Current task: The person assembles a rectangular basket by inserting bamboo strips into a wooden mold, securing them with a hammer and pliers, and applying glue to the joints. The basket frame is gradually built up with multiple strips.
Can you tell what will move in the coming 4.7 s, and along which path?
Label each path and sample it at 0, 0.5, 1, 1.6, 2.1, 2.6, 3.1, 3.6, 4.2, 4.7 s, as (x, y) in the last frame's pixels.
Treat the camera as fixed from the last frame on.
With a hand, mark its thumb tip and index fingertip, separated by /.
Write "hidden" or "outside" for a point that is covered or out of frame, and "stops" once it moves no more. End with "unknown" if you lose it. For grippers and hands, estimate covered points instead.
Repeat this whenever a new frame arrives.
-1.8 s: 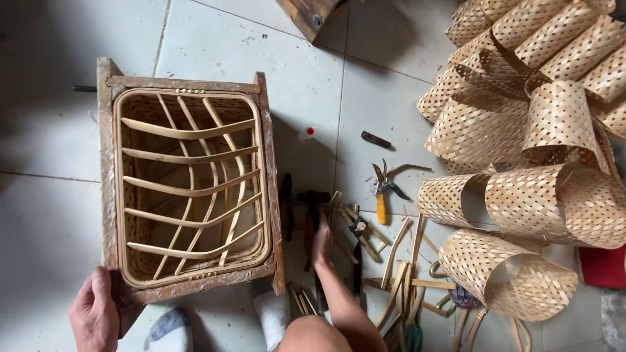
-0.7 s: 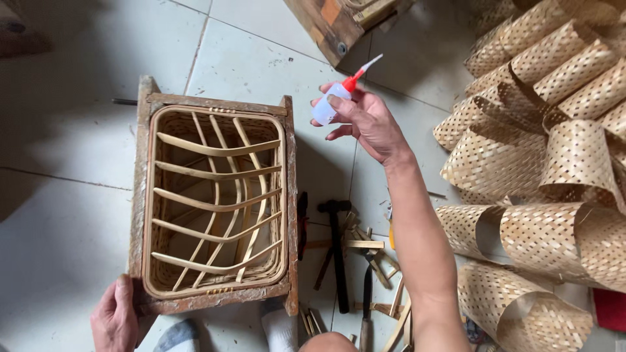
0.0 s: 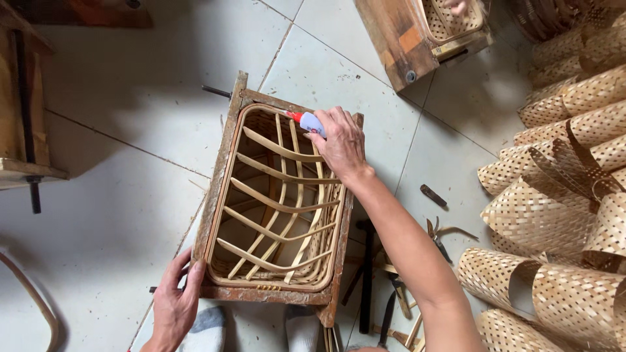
small white glue bottle with red nozzle: (312, 124) (300, 119) (301, 118) (318, 126) (334, 132) (353, 137) (364, 138) (378, 156) (357, 191) (357, 200)
left hand: (200, 265)/(194, 248) (201, 266)/(194, 249) (200, 265)/(193, 248) (200, 264)/(193, 247) (198, 266)/(190, 249) (197, 268)/(188, 251) (197, 268)/(188, 252) (193, 267)/(185, 252) stops
right hand: (308, 138)/(314, 116) (302, 131)/(306, 113) (306, 124)/(307, 112) (320, 134)/(323, 122) (336, 139)/(340, 127) (352, 142)/(357, 130) (365, 144)/(369, 135) (369, 165)/(379, 158) (366, 185)/(351, 193) (366, 195)/(353, 201)

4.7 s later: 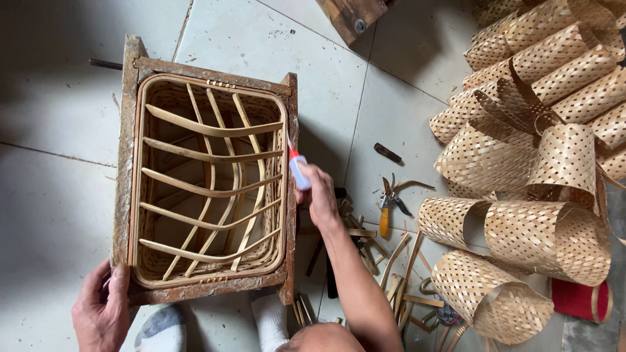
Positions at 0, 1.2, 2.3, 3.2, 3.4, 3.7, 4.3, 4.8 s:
small white glue bottle with red nozzle: (299, 172) (297, 223) (297, 280) (304, 282) (303, 280) (306, 277) (282, 284) (266, 292)
left hand: (122, 271)/(113, 262) (124, 270)/(117, 259) (124, 266)/(118, 256) (162, 294)/(113, 259) stops
right hand: (305, 166)/(295, 175) (301, 217)/(294, 227) (301, 273)/(291, 282) (300, 292)/(305, 267) (301, 290)/(304, 267) (307, 284)/(307, 263) (279, 292)/(282, 274) (263, 300)/(268, 287)

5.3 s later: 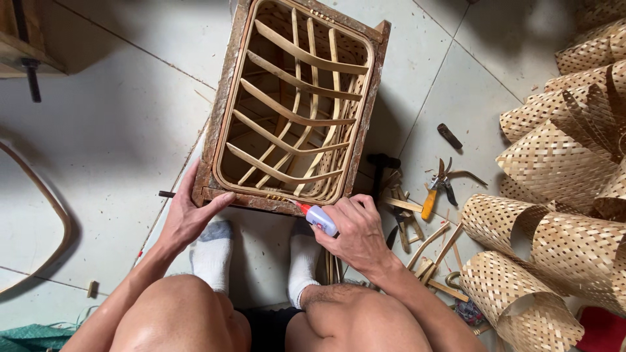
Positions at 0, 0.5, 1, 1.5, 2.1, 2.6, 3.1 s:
small white glue bottle with red nozzle: (321, 220) (307, 215) (292, 211) (285, 210) (279, 188) (236, 143) (221, 148)
left hand: (232, 197)/(201, 157) (230, 194)/(203, 159) (223, 190)/(203, 161) (211, 185)/(203, 166) (201, 183)/(203, 170) stops
right hand: (316, 227)/(324, 214) (303, 221)/(308, 207) (287, 218)/(295, 204) (282, 216)/(290, 203) (279, 193)/(285, 184) (237, 134)/(224, 127) (218, 136)/(214, 130)

